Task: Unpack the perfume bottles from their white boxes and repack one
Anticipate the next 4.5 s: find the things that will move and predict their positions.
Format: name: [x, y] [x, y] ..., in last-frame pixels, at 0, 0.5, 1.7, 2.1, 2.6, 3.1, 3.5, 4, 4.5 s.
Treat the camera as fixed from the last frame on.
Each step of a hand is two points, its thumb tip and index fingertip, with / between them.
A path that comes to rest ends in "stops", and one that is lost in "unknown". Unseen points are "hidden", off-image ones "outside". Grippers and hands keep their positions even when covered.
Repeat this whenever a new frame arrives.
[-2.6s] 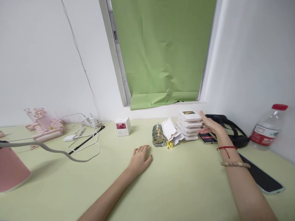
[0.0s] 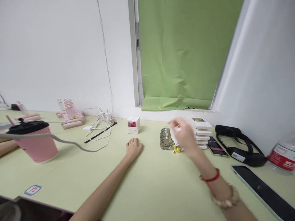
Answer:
white perfume box with red flower picture: [133, 126] [133, 126] [133, 126] [133, 126] [133, 126] [133, 126] [132, 125] [129, 129] [127, 135]
left hand: [141, 143]/[138, 139] [141, 143]/[139, 141] [142, 153]/[143, 155] [143, 153]/[144, 154] [135, 148]/[134, 149] [139, 138]/[130, 132] [137, 131]/[126, 125] [135, 135]/[121, 130] [135, 141]/[120, 136]
right hand: [172, 124]/[169, 124] [140, 170]/[140, 158] [153, 163]/[150, 162] [154, 163]/[150, 161] [154, 163]/[150, 162] [155, 161]/[151, 158] [154, 159]/[150, 160] stops

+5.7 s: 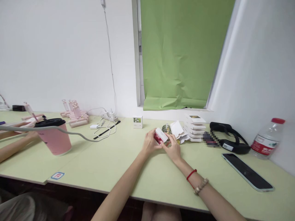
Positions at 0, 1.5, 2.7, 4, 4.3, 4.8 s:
left hand: [161, 144]/[157, 129] [160, 143]/[157, 130] [161, 143]/[158, 130] [163, 145]/[164, 136] [160, 143]/[161, 133] [161, 143]/[158, 132]
right hand: [162, 142]/[165, 133] [164, 140]/[164, 134] [165, 141]/[164, 137] [163, 144]/[168, 145] [161, 146]/[163, 148] [165, 143]/[163, 138]

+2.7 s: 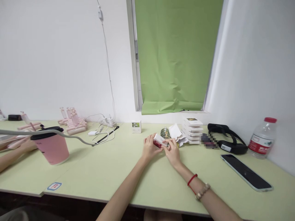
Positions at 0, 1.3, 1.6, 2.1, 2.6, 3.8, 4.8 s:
left hand: [161, 147]/[156, 134] [162, 149]/[163, 140] [159, 147]/[160, 137] [161, 147]/[157, 136] [160, 147]/[158, 137] [157, 148]/[165, 139] [167, 151]/[166, 141]
right hand: [164, 145]/[163, 141] [162, 148]/[167, 149] [161, 150]/[163, 152] [164, 147]/[162, 142] [165, 144]/[163, 147] [166, 141]/[167, 147] [163, 147]/[163, 152]

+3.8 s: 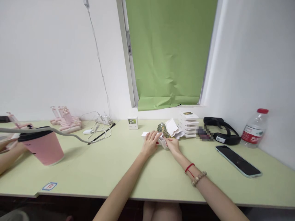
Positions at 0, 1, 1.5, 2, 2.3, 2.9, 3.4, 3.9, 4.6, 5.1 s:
white perfume box with red flower picture: [158, 139] [156, 139] [152, 146] [152, 146] [151, 145] [150, 143] [149, 144] [148, 143] [147, 142] [134, 142]
round pink glass perfume bottle: hidden hidden hidden hidden hidden hidden [156, 146] [158, 145] [163, 143] [164, 146]
gold perfume cap: hidden hidden hidden hidden hidden [161, 146] [163, 147] [166, 144] [170, 138] [166, 136]
left hand: [154, 143]/[161, 134] [163, 145]/[162, 136] [157, 145]/[158, 136] [158, 149]/[160, 142] [158, 148]/[159, 137] [155, 146]/[155, 136] [150, 143]/[151, 135] [146, 141]/[147, 137] [155, 143]/[156, 139] [151, 138]/[153, 134]
right hand: [162, 136]/[163, 142] [159, 142]/[160, 147] [158, 150]/[160, 153] [159, 150]/[163, 153] [160, 149]/[163, 153] [160, 149]/[159, 150] [163, 150]/[163, 150] [164, 145]/[166, 147] [169, 135]/[168, 138] [167, 134]/[167, 139]

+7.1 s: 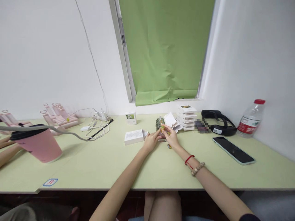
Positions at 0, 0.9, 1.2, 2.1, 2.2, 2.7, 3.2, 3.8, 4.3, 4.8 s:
gold perfume cap: [169, 146] [169, 146] [169, 146] [169, 146] [169, 146] [169, 146] [169, 146] [169, 146] [168, 143] [167, 140]
gold spray nozzle: [163, 127] [164, 128] [163, 128] [170, 124] [174, 123] [173, 130] [172, 132] [170, 132] hidden hidden
left hand: [160, 136]/[161, 128] [161, 136]/[162, 131] [161, 136]/[161, 130] [161, 136]/[160, 131] [160, 135]/[159, 131] [158, 135]/[158, 129] [160, 138]/[161, 128] [161, 140]/[164, 135] stops
right hand: [163, 130]/[161, 125] [163, 131]/[163, 127] [163, 130]/[162, 126] [168, 125]/[169, 121] [171, 124]/[172, 120] [170, 131]/[171, 128] [172, 134]/[171, 131] [172, 133]/[171, 131] [165, 137]/[167, 141] [165, 142]/[167, 144]

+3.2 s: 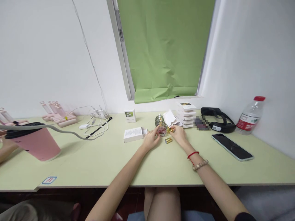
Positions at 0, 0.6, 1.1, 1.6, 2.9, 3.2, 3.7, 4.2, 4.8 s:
gold perfume cap: [168, 141] [168, 141] [167, 141] [166, 137] [174, 124] [173, 127] [170, 130] stops
left hand: [159, 136]/[160, 126] [160, 137]/[163, 133] [158, 136]/[162, 133] [158, 135]/[161, 132] [157, 136]/[160, 133] [157, 135]/[160, 133] [157, 135]/[160, 133] [157, 135]/[160, 133] [146, 128]/[147, 127]
right hand: [171, 132]/[170, 129] [171, 130]/[170, 129] [164, 135]/[167, 139] [164, 139]/[166, 141] [171, 124]/[173, 122] [171, 129]/[172, 128] [169, 134]/[173, 131] [169, 134]/[172, 128] [168, 130]/[173, 128]

